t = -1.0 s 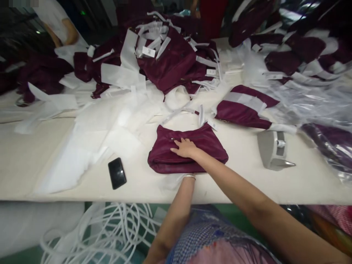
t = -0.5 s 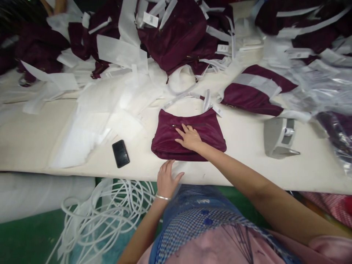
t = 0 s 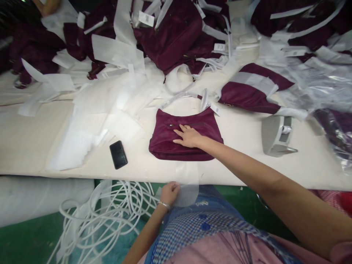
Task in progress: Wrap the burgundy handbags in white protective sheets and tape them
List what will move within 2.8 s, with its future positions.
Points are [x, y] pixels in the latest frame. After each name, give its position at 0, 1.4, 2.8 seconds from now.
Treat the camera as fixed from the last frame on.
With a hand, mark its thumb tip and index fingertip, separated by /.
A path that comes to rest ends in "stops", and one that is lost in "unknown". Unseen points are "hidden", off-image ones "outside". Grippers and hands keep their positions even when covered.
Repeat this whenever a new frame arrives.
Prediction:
translucent white wrapping strip: [186, 183] [181, 104] [181, 101]
left hand: [180, 187]/[180, 188] [185, 138]/[185, 130] [187, 116]/[187, 113]
right hand: [173, 141]/[175, 130] [188, 110]/[190, 114] [186, 93]/[185, 95]

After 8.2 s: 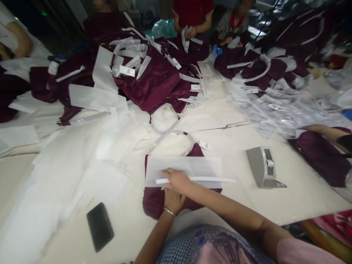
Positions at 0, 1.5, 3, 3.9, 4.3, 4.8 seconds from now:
burgundy handbag: [179, 187] [180, 184] [181, 186] [184, 187] [183, 186] [190, 195]
translucent white wrapping strip: [190, 217] [190, 217] [180, 170] [181, 172] [180, 171] [182, 177]
white foam sheet: [184, 170] [187, 172] [196, 196] [202, 199] [187, 209] [187, 209]
white foam rod: [195, 180] [190, 177] [198, 200] hidden hidden hidden
left hand: [183, 191]/[182, 186] [182, 190]/[180, 182] [188, 202]/[190, 189] [188, 208]/[195, 195] [189, 218]/[196, 199] [192, 225]/[198, 205]
right hand: [163, 186]/[163, 173] [195, 178]/[186, 174] [233, 209]/[223, 203] [189, 212]/[185, 209] [217, 260]/[199, 245] [193, 192]/[190, 183]

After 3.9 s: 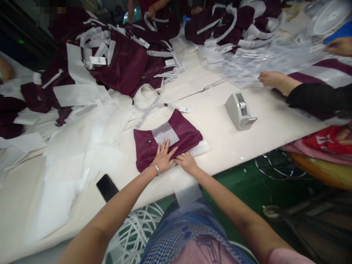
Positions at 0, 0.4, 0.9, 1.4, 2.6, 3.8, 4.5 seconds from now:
translucent white wrapping strip: [165, 135] [166, 136] [164, 137] [167, 138] [166, 136] [167, 143] [168, 143]
white foam sheet: [190, 154] [174, 166] stops
left hand: [173, 159]/[178, 147] [177, 166]/[179, 150] [178, 168]/[178, 150] [164, 162]/[174, 153] unknown
right hand: [175, 162]/[173, 161] [204, 189]/[186, 181] [173, 142]/[166, 133] [172, 147]/[165, 134] [191, 181]/[181, 176] [176, 150]/[177, 150] [176, 147]/[178, 148]

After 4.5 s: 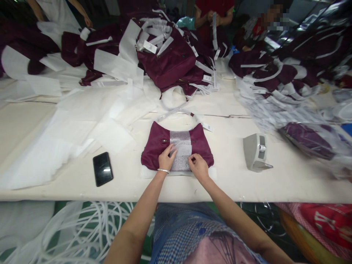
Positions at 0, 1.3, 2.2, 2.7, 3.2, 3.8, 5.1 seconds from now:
piece of clear tape: hidden hidden hidden [270, 170] [271, 179] [178, 149] [181, 140]
left hand: [176, 151]/[174, 144] [183, 158]/[183, 148] [184, 159]/[184, 148] [184, 159]/[185, 148] [185, 159]/[185, 148] [184, 159]/[183, 149] [182, 161]/[185, 148]
right hand: [190, 158]/[191, 160] [188, 152]/[187, 146] [267, 153]/[266, 154] [277, 172]/[271, 172] [274, 179]/[270, 177] [180, 152]/[181, 152] [268, 157]/[267, 159]

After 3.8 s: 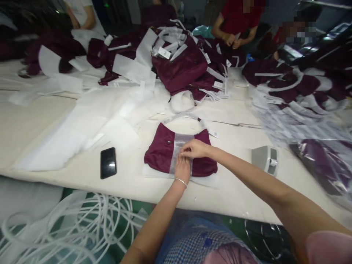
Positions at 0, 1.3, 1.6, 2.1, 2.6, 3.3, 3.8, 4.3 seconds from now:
piece of clear tape: [181, 153] [186, 144] [186, 144] [186, 144] [186, 144] hidden hidden hidden
piece of clear tape: hidden hidden [274, 171] [284, 183] [275, 193] [189, 161] [182, 148] hidden
right hand: [182, 155]/[184, 155] [279, 173]/[279, 174] [276, 169]/[274, 172] [298, 188]/[293, 188] [276, 189]/[276, 192] [193, 167]/[194, 167] [187, 155]/[186, 150] [191, 139]/[196, 134]

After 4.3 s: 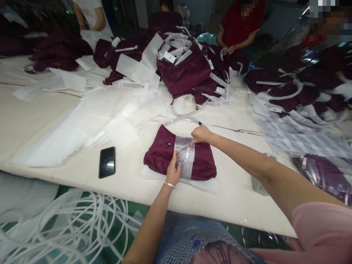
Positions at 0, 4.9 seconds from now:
burgundy handbag: [180, 155] [251, 121]
burgundy handbag: [185, 71] [186, 163]
translucent white wrapping strip: [185, 155] [253, 115]
right hand: [191, 142]/[196, 138] [203, 188]/[197, 183]

